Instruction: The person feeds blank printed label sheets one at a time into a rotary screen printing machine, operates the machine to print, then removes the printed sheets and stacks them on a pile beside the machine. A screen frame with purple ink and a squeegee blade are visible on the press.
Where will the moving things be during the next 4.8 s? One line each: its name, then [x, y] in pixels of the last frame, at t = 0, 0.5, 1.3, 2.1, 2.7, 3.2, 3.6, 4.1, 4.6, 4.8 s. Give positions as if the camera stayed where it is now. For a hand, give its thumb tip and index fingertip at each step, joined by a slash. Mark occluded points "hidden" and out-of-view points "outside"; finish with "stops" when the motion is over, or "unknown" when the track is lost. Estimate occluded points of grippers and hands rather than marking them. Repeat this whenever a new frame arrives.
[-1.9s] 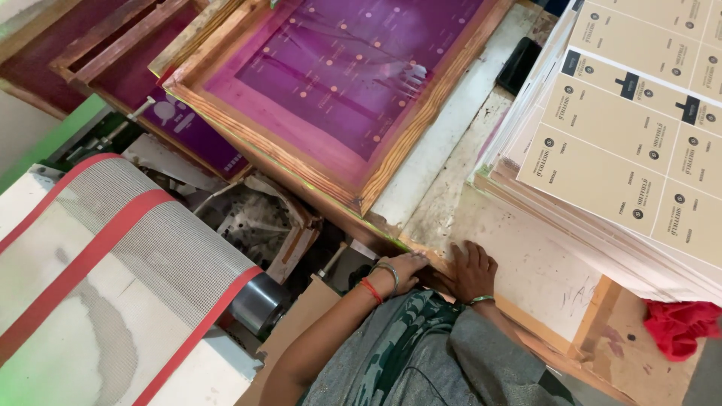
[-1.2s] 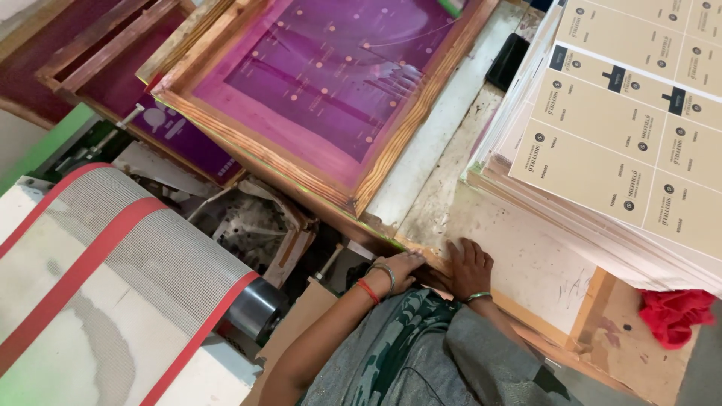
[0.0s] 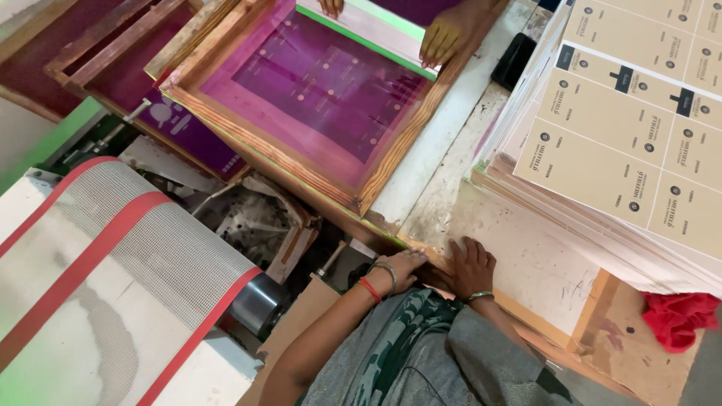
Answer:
beige printed label sheet: [396, 46] [396, 46] [396, 46] [308, 78] [210, 149] [121, 303] [28, 369] outside stops
left hand: [414, 279]/[426, 256] [414, 278]/[425, 255] [411, 266]/[420, 252] [352, 235]/[345, 220] [250, 229]/[258, 223] [225, 347]/[238, 337] outside/[129, 405] [224, 381]/[206, 375] [332, 310]/[323, 283] [373, 314]/[346, 271]
right hand: [434, 270]/[454, 242] [434, 269]/[453, 240] [421, 168]/[418, 167] [339, 167]/[350, 173] [336, 185]/[340, 189] [349, 211]/[347, 203] [242, 261]/[239, 248] [260, 299]/[258, 294] [403, 256]/[406, 244] [421, 254]/[434, 235]

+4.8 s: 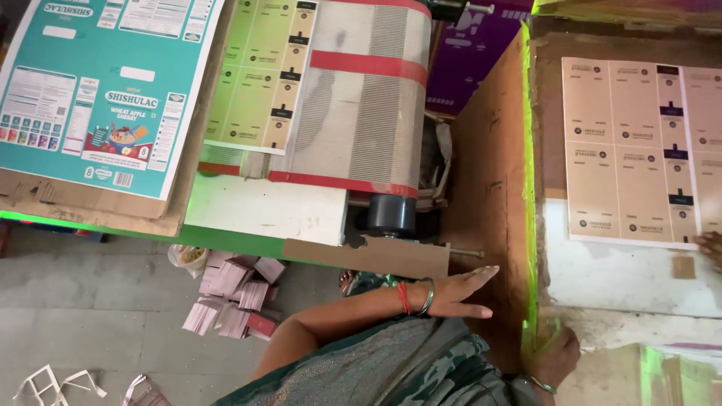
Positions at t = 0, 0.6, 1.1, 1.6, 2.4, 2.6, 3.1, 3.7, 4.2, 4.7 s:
beige printed label sheet: [652, 152] [652, 152] [652, 152] [652, 152] [652, 152] [652, 152] [652, 152] [652, 152] [652, 152] outside
left hand: [486, 314]/[493, 267] [510, 321]/[517, 298] [522, 342]/[518, 325] [510, 341]/[517, 317] [498, 345]/[511, 318] [497, 343]/[509, 321] [500, 341]/[511, 320] [502, 341]/[511, 322] [502, 327]/[512, 315] [501, 292]/[508, 280]
right hand: [529, 323]/[558, 325] [511, 317]/[543, 307] [519, 321]/[538, 309] [517, 321]/[535, 310] [541, 319]/[549, 316] [539, 319]/[548, 315] [540, 319]/[548, 316] [540, 318]/[548, 315] [577, 267]/[573, 263] [613, 217]/[612, 229]

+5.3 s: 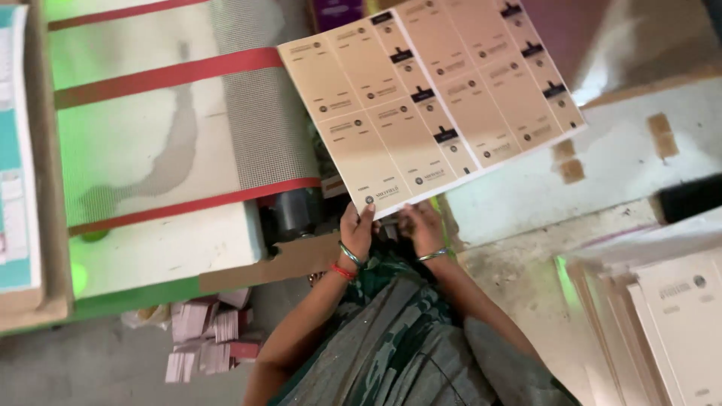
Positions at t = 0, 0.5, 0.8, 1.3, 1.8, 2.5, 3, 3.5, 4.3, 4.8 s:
beige printed label sheet: [431, 99] [322, 138] [204, 122] [55, 115] [55, 115] [55, 115] hidden hidden hidden hidden
left hand: [371, 206]/[373, 203] [252, 226]/[258, 227] [127, 206]/[145, 204] [213, 237]/[212, 225] [356, 266]/[365, 251] [406, 283]/[415, 273] [419, 285]/[428, 275] [423, 284]/[431, 274] stops
right hand: [409, 206]/[405, 205] [453, 193]/[458, 178] [340, 167]/[344, 153] [286, 204]/[286, 198] [437, 272]/[445, 260] [458, 299]/[479, 286] [457, 302]/[468, 287] [462, 294]/[464, 280] [462, 283]/[466, 277] [461, 280]/[462, 274]

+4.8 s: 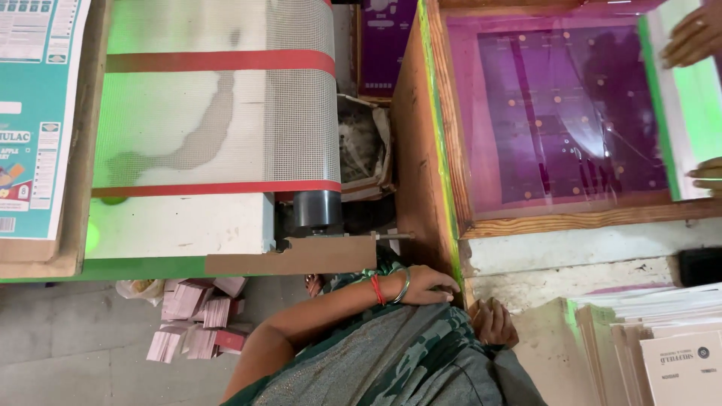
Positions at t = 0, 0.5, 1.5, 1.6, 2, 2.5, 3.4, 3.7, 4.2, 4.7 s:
beige printed label sheet: hidden hidden hidden hidden [609, 109] [561, 113] [415, 141] [342, 152] [274, 130] [215, 87]
left hand: [449, 300]/[455, 290] [449, 297]/[456, 287] [433, 284]/[440, 272] [434, 285]/[440, 272] [429, 286]/[436, 274] [429, 243]/[431, 229] [322, 230]/[328, 227] [251, 225]/[259, 218] [191, 198]/[200, 191] [197, 179]/[172, 176]
right hand: [482, 305]/[484, 299] [481, 308]/[485, 298] [516, 247]/[510, 243] [516, 236]/[511, 234] [522, 195]/[519, 203] [487, 187]/[490, 197] [500, 216]/[503, 207] [443, 220]/[449, 205] [386, 195]/[394, 180] [302, 159]/[304, 153]

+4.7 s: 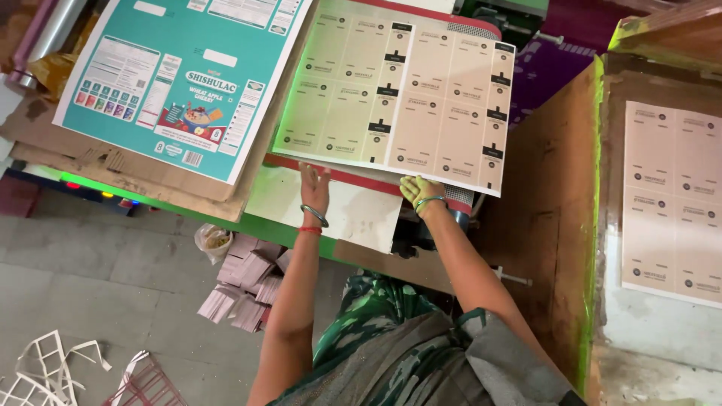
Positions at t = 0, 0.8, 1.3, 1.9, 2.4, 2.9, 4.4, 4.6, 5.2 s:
beige printed label sheet: [397, 96] [351, 89] [351, 89] hidden hidden hidden hidden hidden hidden
beige printed label sheet: [675, 203] [675, 203] hidden hidden hidden hidden outside [658, 187] [575, 208]
left hand: [326, 170]/[301, 161] [455, 276]/[462, 265] [522, 354]/[531, 348] [545, 354]/[554, 349] [556, 353]/[562, 346] [558, 351]/[565, 345] [540, 294]/[543, 282] [529, 256]/[530, 249] [435, 258]/[440, 257]
right hand: [420, 175]/[422, 170] [558, 333]/[567, 337] [552, 377]/[563, 403] [560, 377]/[560, 395] [569, 368]/[571, 383] [578, 366]/[578, 378] [610, 252]/[610, 263] [523, 261]/[518, 261] [643, 307]/[650, 289]

